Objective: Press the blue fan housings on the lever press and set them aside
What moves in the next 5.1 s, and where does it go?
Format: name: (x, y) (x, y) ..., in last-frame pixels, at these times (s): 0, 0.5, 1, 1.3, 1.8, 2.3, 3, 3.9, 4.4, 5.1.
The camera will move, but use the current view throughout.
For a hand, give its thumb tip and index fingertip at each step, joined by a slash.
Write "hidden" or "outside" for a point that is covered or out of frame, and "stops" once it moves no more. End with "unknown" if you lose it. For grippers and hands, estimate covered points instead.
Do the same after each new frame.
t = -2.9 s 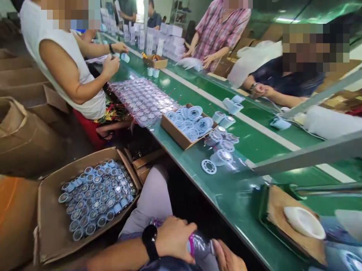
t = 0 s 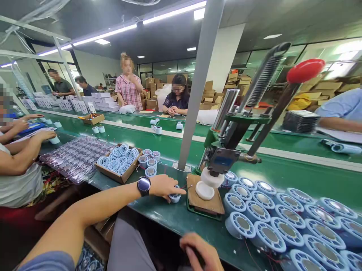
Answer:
blue fan housing: (175, 196) (170, 189) (176, 208) (177, 211) (176, 211) (176, 210) (177, 209) (181, 192) (207, 187) (205, 186)
blue slotted ring cover: hidden (146, 187) (154, 197) (176, 209) (176, 210) (175, 209) (176, 208) (180, 191) hidden hidden
press lever with red knob: (305, 71) (305, 71) (305, 71) (305, 71) (305, 71) (305, 71) (305, 71) (305, 71) (302, 71) outside
left hand: (169, 199)/(183, 192) (143, 193)/(147, 182) (158, 202)/(158, 186) (177, 211)/(180, 191) (176, 211)/(179, 193) (177, 210)/(175, 190) (177, 210)/(175, 191) (185, 197)/(184, 183) (215, 191)/(213, 175) (168, 187)/(180, 182)
right hand: (184, 237)/(176, 236) (178, 195)/(165, 188) (177, 214)/(178, 196) (180, 217)/(182, 195) (181, 215)/(188, 192) (182, 215)/(183, 193) (182, 217)/(184, 193) (355, 53)/(317, 65) outside/(287, 79) (360, 101)/(347, 84)

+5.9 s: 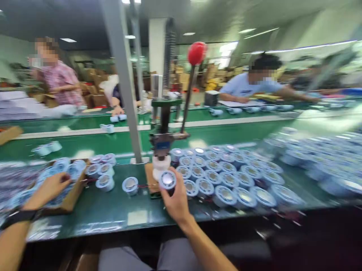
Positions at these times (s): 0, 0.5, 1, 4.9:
blue fan housing: (167, 181) (311, 188) hidden hidden
blue slotted ring cover: (167, 179) (311, 185) hidden hidden
blue fan housing: (130, 185) (130, 185) (130, 185) (179, 188)
blue slotted ring cover: hidden (103, 201) (119, 203) (178, 186)
right hand: (166, 187)/(172, 171) (299, 173)/(302, 180) (170, 197)/(165, 183) (179, 192)/(183, 177)

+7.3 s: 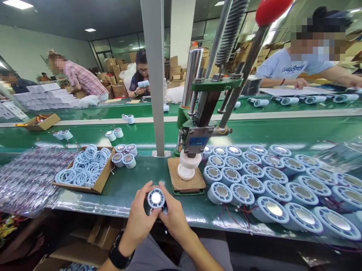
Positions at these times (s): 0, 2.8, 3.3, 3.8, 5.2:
blue fan housing: (156, 200) (198, 184) outside hidden hidden
blue slotted ring cover: (156, 198) (199, 182) outside hidden hidden
blue fan housing: (130, 160) (130, 160) (130, 160) (130, 160) (160, 196)
blue slotted ring cover: hidden hidden hidden (137, 193) (160, 194)
right hand: (159, 208)/(159, 182) (194, 188)/(213, 171) outside unknown

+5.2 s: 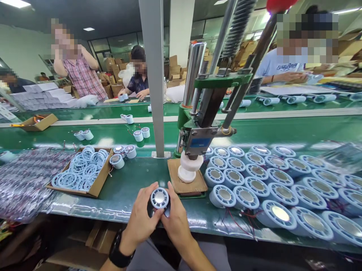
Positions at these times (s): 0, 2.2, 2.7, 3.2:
blue fan housing: (159, 200) (189, 171) stops
blue fan housing: (145, 132) (145, 132) (148, 144) (150, 155)
press lever with red knob: (281, 4) hidden outside outside
left hand: (160, 206)/(158, 185) (138, 134)/(138, 127) unknown

